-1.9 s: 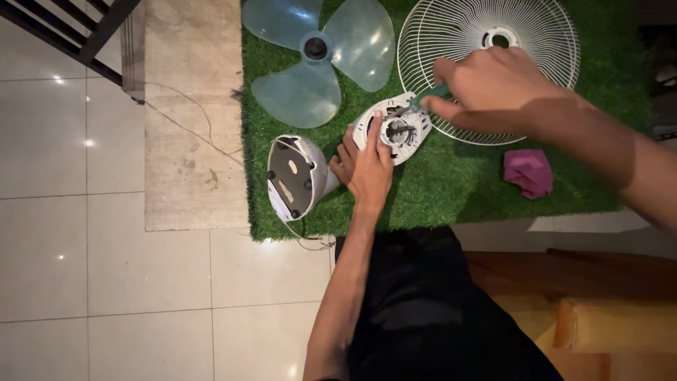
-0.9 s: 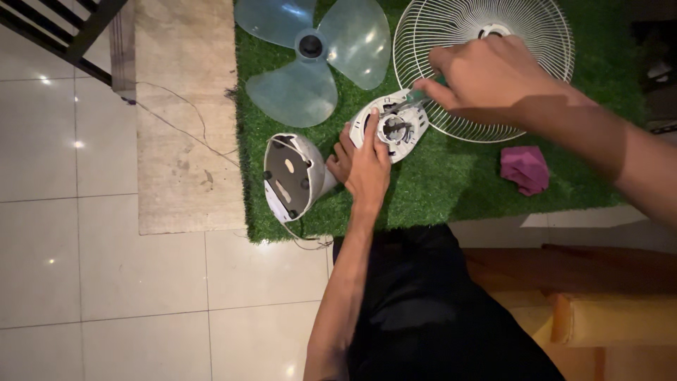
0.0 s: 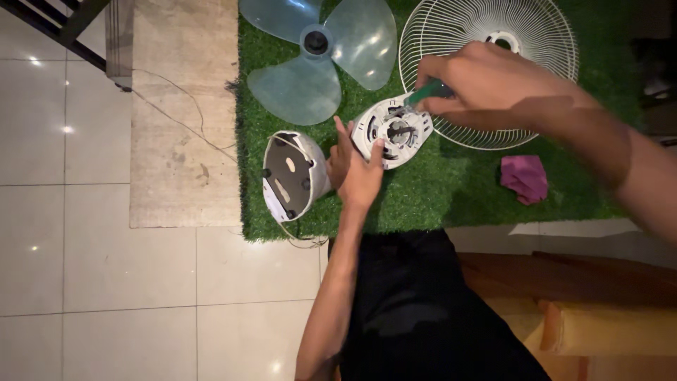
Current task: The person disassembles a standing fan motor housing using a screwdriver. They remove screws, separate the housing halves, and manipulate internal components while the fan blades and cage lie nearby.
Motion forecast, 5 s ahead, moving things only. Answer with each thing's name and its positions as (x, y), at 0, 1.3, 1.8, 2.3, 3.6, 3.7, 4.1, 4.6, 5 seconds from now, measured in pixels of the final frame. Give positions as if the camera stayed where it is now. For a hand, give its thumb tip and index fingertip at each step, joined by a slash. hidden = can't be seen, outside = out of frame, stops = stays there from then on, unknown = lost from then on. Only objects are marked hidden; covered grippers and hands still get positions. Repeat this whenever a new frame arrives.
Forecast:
green-handled screwdriver: (421, 95) (418, 109) (437, 126) (465, 166) (476, 186) (476, 184) (471, 181) (471, 174) (472, 170)
white fan motor housing with base: (385, 135) (376, 140) (384, 148) (394, 161) (400, 161) (400, 159) (401, 157) stops
left hand: (381, 143)/(336, 118) (354, 119)/(355, 113) (379, 127)/(360, 121) (397, 159)/(373, 129) (404, 152)/(385, 127) (404, 151)/(383, 126) (403, 150)/(384, 125) (405, 146)/(383, 122) (403, 140)/(391, 118)
right hand: (425, 109)/(435, 96) (425, 121)/(439, 102) (447, 138)/(457, 116) (480, 179)/(483, 164) (491, 204)/(501, 184) (494, 205)/(500, 184) (491, 191)/(495, 186) (490, 184)/(494, 177) (484, 183)/(494, 166)

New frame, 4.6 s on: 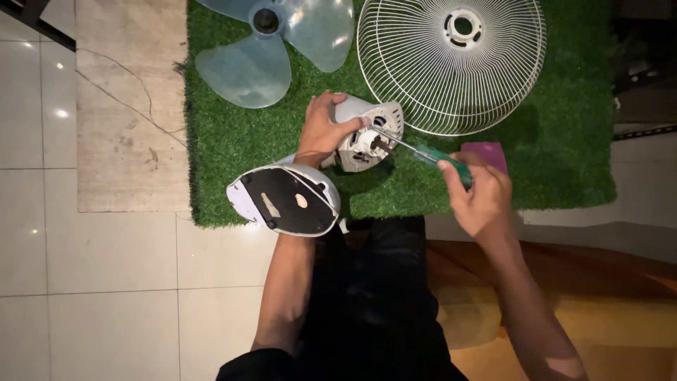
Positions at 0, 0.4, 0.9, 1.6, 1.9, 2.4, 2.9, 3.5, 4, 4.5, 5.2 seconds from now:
green-handled screwdriver: (424, 155) (420, 151) (412, 143) (403, 135) (406, 124) (408, 119) (407, 118) (402, 124) (397, 118) (397, 124) (389, 119)
white fan motor housing with base: (362, 132) (359, 130) (358, 128) (353, 125) (354, 126) (355, 127) (354, 127) (354, 125) stops
left hand: (364, 122)/(343, 97) (360, 117)/(350, 92) (355, 116)/(356, 94) (345, 112)/(354, 91) (345, 109)/(355, 94) (349, 113)/(358, 97) (348, 111)/(358, 95) (346, 110)/(354, 93) (344, 108)/(353, 91) stops
right hand: (443, 165)/(450, 157) (432, 165)/(443, 146) (426, 154)/(436, 144) (413, 150)/(417, 130) (421, 138)/(421, 122) (418, 132)/(422, 112) (423, 127)/(430, 119) (418, 127)/(426, 130) (405, 131)/(410, 121) (410, 145)/(415, 124) (397, 122)/(424, 138)

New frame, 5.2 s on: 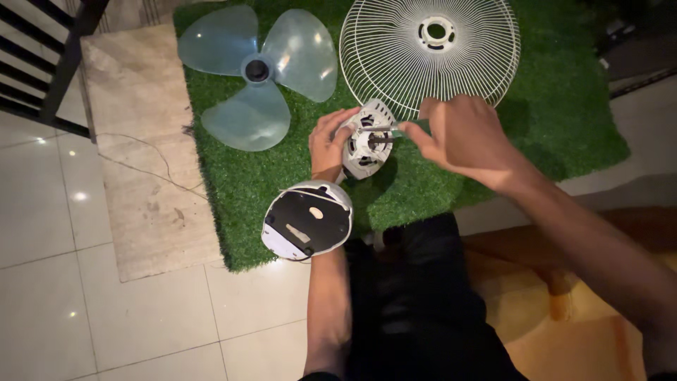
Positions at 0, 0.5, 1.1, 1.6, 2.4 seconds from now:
green-handled screwdriver: (399, 127) (406, 130) (410, 133) (413, 136) (416, 142)
right hand: (407, 128)/(436, 136) (418, 143)/(419, 123) (419, 149)/(433, 123) (420, 142)/(439, 142) (426, 146)/(447, 154)

